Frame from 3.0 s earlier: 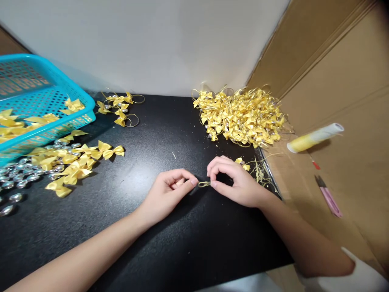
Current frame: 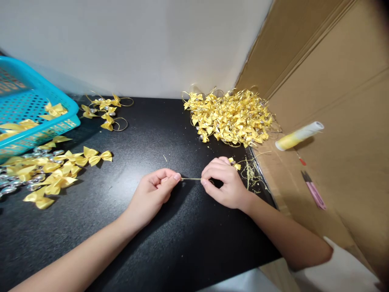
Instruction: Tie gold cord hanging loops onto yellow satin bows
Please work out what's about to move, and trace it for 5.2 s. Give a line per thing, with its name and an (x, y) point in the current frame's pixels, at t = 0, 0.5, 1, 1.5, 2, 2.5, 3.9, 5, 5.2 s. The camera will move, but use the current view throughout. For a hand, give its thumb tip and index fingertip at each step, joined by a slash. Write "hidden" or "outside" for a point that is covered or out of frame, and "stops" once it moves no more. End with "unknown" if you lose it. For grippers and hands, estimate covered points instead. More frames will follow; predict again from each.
gold cord with needle: (191, 179) (189, 181) (197, 187) (195, 186) (195, 187) (195, 187) (198, 183) (229, 182) (241, 177)
pink thread snips: (313, 191) (313, 191) (313, 191) (313, 191) (313, 191) (313, 191) (313, 191) (313, 187) (322, 190)
left hand: (181, 174)/(176, 186) (183, 182)/(188, 165) (196, 185)/(192, 196) (190, 181)/(193, 190) (191, 183)/(195, 180) (188, 184)/(192, 181) (193, 186)/(193, 191) (229, 187)/(220, 195) (243, 182)/(234, 189)
right hand: (203, 180)/(207, 188) (200, 185)/(205, 194) (198, 189)/(204, 196) (200, 185)/(205, 193) (200, 186)/(205, 193) (203, 186)/(207, 193) (203, 181)/(207, 189) (312, 187)/(310, 195) (321, 194)/(309, 195)

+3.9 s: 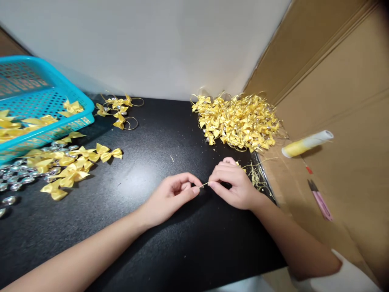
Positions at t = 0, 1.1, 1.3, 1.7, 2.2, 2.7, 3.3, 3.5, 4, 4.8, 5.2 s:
gold cord with needle: (204, 185) (235, 186) (247, 182) (262, 187) (268, 191) (269, 192) (257, 144) (278, 187) (188, 217) (189, 201) (205, 162)
pink thread snips: (320, 200) (321, 197) (331, 201) (270, 204) (273, 204) (286, 203) (305, 186) (313, 202) stops
left hand: (199, 187)/(198, 193) (235, 191)/(225, 198) (249, 187)/(239, 193) (265, 188)/(255, 197) (273, 191)/(262, 200) (273, 190)/(263, 198) (254, 142)/(251, 149) unknown
right hand: (209, 183)/(213, 191) (319, 197)/(317, 204) (328, 204)/(316, 205) (275, 205)/(264, 214) (276, 202)/(269, 216) (291, 201)/(276, 203) (284, 199)/(279, 193) (215, 205)/(188, 220) (205, 171)/(201, 174) (183, 147)/(174, 147) (233, 110)/(229, 110)

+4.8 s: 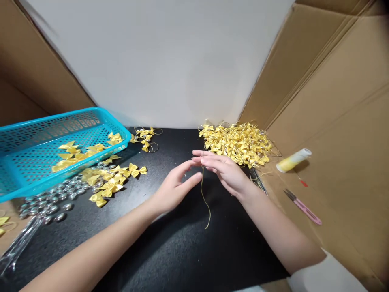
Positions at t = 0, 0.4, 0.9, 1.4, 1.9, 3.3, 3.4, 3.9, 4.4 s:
gold cord with needle: (204, 197) (213, 173) (217, 183) (191, 226) (219, 230) (273, 227) (270, 232) (263, 225) hidden
yellow satin bow with cord tail: (240, 181) (240, 181) (240, 181) (240, 181) (271, 191) (265, 183) (254, 184) (241, 179) (241, 179)
clump of gold cord scraps: (256, 190) (256, 190) (256, 190) (256, 190) (270, 199) (268, 201) (269, 201) (271, 201) (273, 202)
left hand: (203, 174)/(204, 165) (206, 193)/(205, 208) (205, 214)/(210, 236) (211, 286)/outside (207, 280)/outside (216, 252)/(216, 264) (215, 251)/(215, 263) (165, 206)/(168, 207) (135, 184)/(132, 178)
right hand: (199, 161)/(193, 161) (231, 136)/(227, 135) (238, 131)/(238, 130) (174, 162)/(173, 169) (230, 187)/(224, 190) (277, 187)/(269, 184) (264, 187)/(256, 185) (263, 191)/(257, 198) (202, 210)/(201, 223)

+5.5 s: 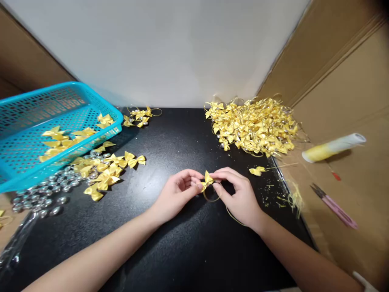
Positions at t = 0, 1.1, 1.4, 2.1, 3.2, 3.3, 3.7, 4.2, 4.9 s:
gold cord with needle: (232, 216) (226, 207) (221, 187) stops
pink thread snips: (334, 207) (334, 207) (334, 207) (334, 207) (334, 207) (334, 207) (334, 207) (334, 207) (345, 199)
yellow satin bow with bell and loop: (207, 182) (202, 179) (202, 180) (202, 185) (202, 197) (203, 194) (199, 187) (204, 189) (205, 189)
left hand: (205, 185)/(203, 182) (198, 184)/(193, 184) (198, 186)/(195, 183) (202, 190)/(198, 183) (204, 185)/(205, 190) (203, 183)/(202, 188) (196, 182)/(193, 182) (206, 192)/(203, 192) (208, 193)/(206, 190)
right hand: (216, 182)/(209, 178) (226, 174)/(222, 179) (226, 185)/(215, 184) (204, 198)/(209, 196) (211, 195)/(208, 198) (212, 194)/(210, 197) (213, 191)/(213, 195) (230, 180)/(224, 175) (338, 201)/(340, 201)

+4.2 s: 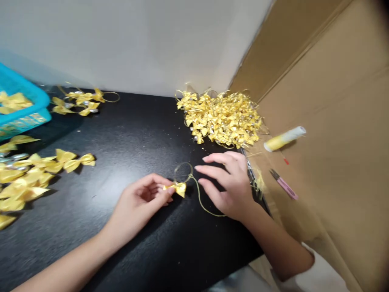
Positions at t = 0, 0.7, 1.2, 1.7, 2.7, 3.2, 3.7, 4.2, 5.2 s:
pink thread snips: (284, 185) (293, 180) (196, 200) (197, 199) (195, 200) (194, 199) (196, 199) (195, 199) (204, 181)
yellow satin bow with bell and loop: (176, 188) (177, 188) (177, 188) (177, 189) (177, 192) (178, 192) (177, 192) (177, 191) (180, 196)
left hand: (178, 192)/(174, 192) (180, 192)/(178, 189) (176, 192)/(171, 194) (177, 192)/(174, 192) (178, 194)/(180, 195) (178, 193)/(182, 193) (178, 193)/(182, 192) (177, 193)/(181, 192) (178, 198)/(180, 198)
right hand: (204, 176)/(197, 171) (289, 182)/(289, 182) (198, 202)/(194, 204) (201, 201)/(197, 202) (200, 202)/(197, 206) (198, 198)/(197, 208) (200, 199)/(199, 206) (198, 198)/(197, 207) (192, 182)/(195, 190)

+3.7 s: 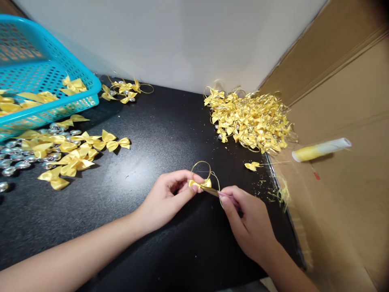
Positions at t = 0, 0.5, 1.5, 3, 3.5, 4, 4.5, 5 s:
pink thread snips: (223, 195) (221, 195) (237, 179) (249, 180) (228, 203) (248, 189) (251, 192) (276, 169)
yellow satin bow with bell and loop: (201, 185) (201, 185) (203, 190) (188, 185) (188, 192) stops
left hand: (202, 187)/(204, 186) (201, 187)/(203, 186) (201, 191)/(202, 192) (192, 172)/(194, 180) (202, 192)/(206, 196) (193, 180)/(188, 203) (202, 189)/(197, 205) (182, 161)/(179, 179)
right hand: (223, 197)/(219, 203) (220, 195)/(217, 204) (217, 178)/(218, 187) (223, 175)/(221, 184) (214, 193)/(207, 194) (219, 185)/(216, 183) (218, 183)/(215, 187) (256, 169)/(260, 174)

